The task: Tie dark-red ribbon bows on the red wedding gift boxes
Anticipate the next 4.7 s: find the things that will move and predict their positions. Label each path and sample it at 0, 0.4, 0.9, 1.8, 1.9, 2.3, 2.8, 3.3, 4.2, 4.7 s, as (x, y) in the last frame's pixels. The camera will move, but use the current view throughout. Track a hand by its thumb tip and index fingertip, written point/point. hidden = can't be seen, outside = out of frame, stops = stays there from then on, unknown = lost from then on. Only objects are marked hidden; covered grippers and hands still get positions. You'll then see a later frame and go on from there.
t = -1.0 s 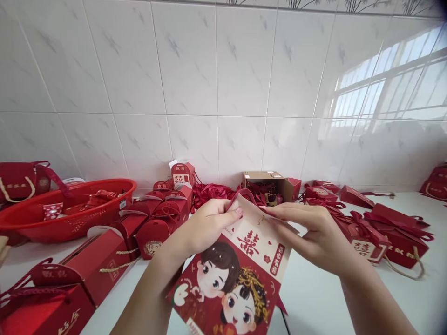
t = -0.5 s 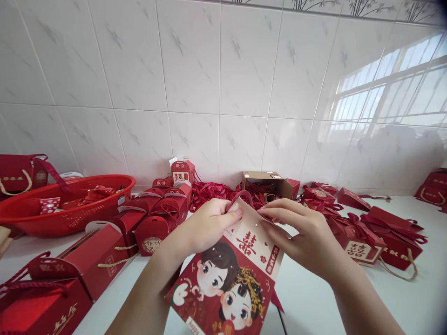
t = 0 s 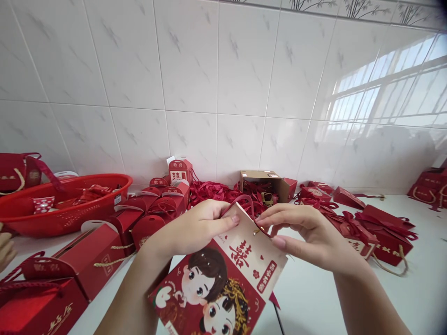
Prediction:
red gift box with cartoon wedding couple: (222, 277) (231, 268) (243, 255) (249, 263) (249, 263) (249, 263) (249, 263) (249, 263) (239, 256) hidden
dark-red ribbon strap with brass stud: (246, 199) (255, 197) (264, 178) (266, 221) (266, 214) (267, 236) (275, 263) (291, 291) (269, 255) (265, 271)
left hand: (244, 215)/(232, 231) (246, 220)/(228, 229) (235, 231)/(240, 224) (257, 218)/(255, 231) (258, 217)/(258, 234) (254, 221)/(262, 234) (260, 243)/(251, 262) (274, 269)/(269, 293) (240, 226)/(241, 232) unknown
right hand: (270, 242)/(258, 229) (275, 199)/(274, 212) (284, 187)/(280, 191) (268, 211)/(264, 225) (273, 211)/(262, 209) (267, 232)/(263, 223) (271, 247)/(268, 255) (285, 273)/(285, 282) (266, 238)/(265, 233) (253, 272)/(248, 269)

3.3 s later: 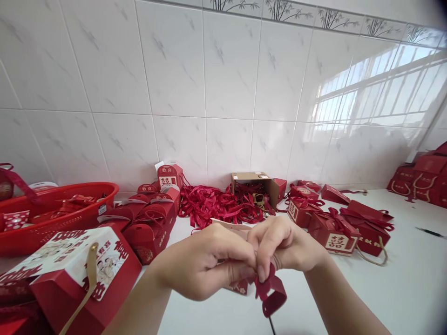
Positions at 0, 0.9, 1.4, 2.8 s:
red gift box with cartoon wedding couple: (234, 284) (228, 261) hidden (227, 256)
dark-red ribbon strap with brass stud: (270, 291) (254, 257) (252, 273) (243, 253)
left hand: (256, 270)/(251, 295) (229, 230)/(231, 236) unknown
right hand: (265, 274)/(264, 283) (250, 241)/(250, 236) (241, 275)/(236, 273) (235, 248)/(231, 249)

